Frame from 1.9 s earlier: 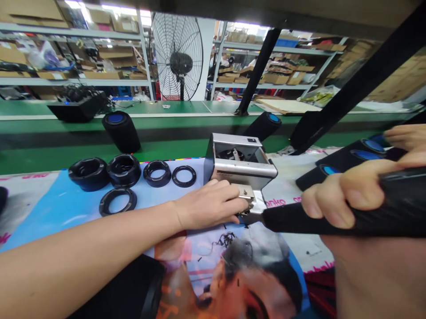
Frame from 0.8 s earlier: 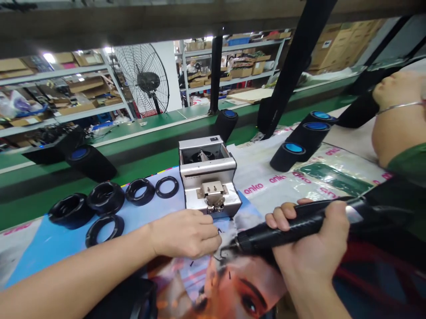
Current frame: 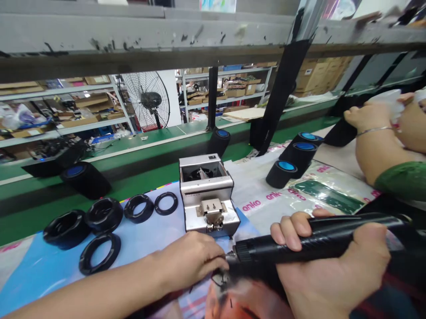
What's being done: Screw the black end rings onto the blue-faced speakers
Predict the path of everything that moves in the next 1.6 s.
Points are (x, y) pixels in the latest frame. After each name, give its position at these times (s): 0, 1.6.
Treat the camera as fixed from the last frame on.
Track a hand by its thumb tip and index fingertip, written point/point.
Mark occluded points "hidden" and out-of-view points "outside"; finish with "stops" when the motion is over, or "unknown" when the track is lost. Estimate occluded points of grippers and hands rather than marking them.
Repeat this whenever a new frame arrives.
black electric screwdriver: (319, 241) (260, 201)
left hand: (232, 269)/(221, 267) outside/(243, 263)
right hand: (377, 214)/(321, 218) (257, 290)/(251, 271)

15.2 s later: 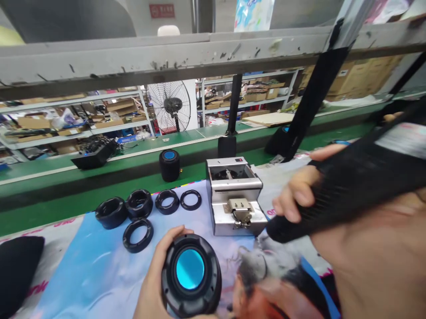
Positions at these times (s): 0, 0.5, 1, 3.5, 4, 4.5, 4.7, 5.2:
black electric screwdriver: (353, 182) (270, 167) (259, 171) hidden hidden hidden (301, 158) (252, 186)
black blue-faced speaker: hidden hidden (195, 281) (196, 291) (198, 290) (196, 294) (200, 292) (196, 290)
black end ring: hidden hidden (195, 278) (197, 286) (199, 285) (196, 287) (200, 286) (196, 286)

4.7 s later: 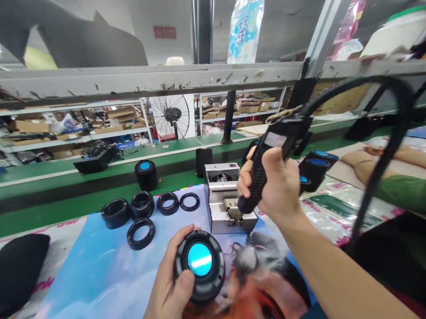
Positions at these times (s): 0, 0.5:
black electric screwdriver: (268, 159) (241, 183)
right hand: (281, 145)/(252, 159) (252, 163)/(236, 179)

